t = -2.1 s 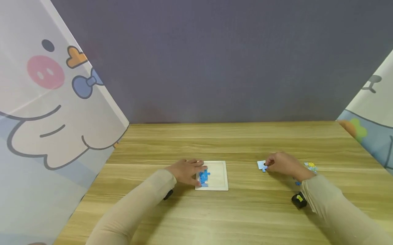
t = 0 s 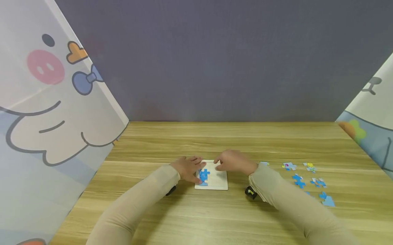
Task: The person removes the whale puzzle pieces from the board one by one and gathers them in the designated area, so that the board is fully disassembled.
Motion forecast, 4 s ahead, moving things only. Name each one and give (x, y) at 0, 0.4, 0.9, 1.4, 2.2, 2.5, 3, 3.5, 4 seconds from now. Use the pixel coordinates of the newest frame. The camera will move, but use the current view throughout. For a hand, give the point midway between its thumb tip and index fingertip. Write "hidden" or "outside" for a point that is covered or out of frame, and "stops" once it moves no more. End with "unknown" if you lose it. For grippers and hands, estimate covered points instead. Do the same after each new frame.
blue edge puzzle piece with white stripes: (204, 173) (204, 173) (204, 173) (204, 171) (204, 173) (209, 173) (228, 170) (249, 175) (267, 176)
right hand: (216, 169) (207, 176) (206, 178) (206, 177) (207, 175) (211, 174) (230, 171) (253, 176) (271, 177)

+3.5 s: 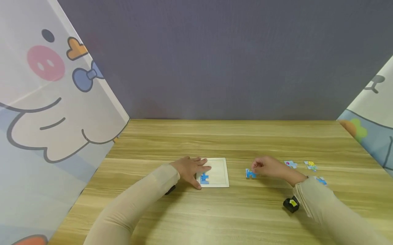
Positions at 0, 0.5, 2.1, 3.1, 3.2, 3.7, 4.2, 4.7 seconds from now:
blue edge puzzle piece with white stripes: (251, 174) (268, 174) hidden (271, 178) stops
right hand: (254, 174) (272, 176) unknown

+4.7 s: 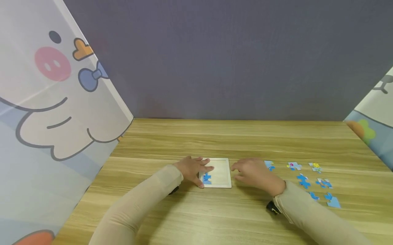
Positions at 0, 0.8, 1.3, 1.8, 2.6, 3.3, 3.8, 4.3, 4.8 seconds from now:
two-tone blue corner puzzle piece: (207, 179) (207, 179) (207, 179) (206, 179) (207, 178) (229, 176) (248, 180) (271, 187) (280, 191)
right hand: (236, 177) (215, 181) (212, 185) (210, 186) (211, 182) (235, 179) (251, 181) (273, 186) (283, 190)

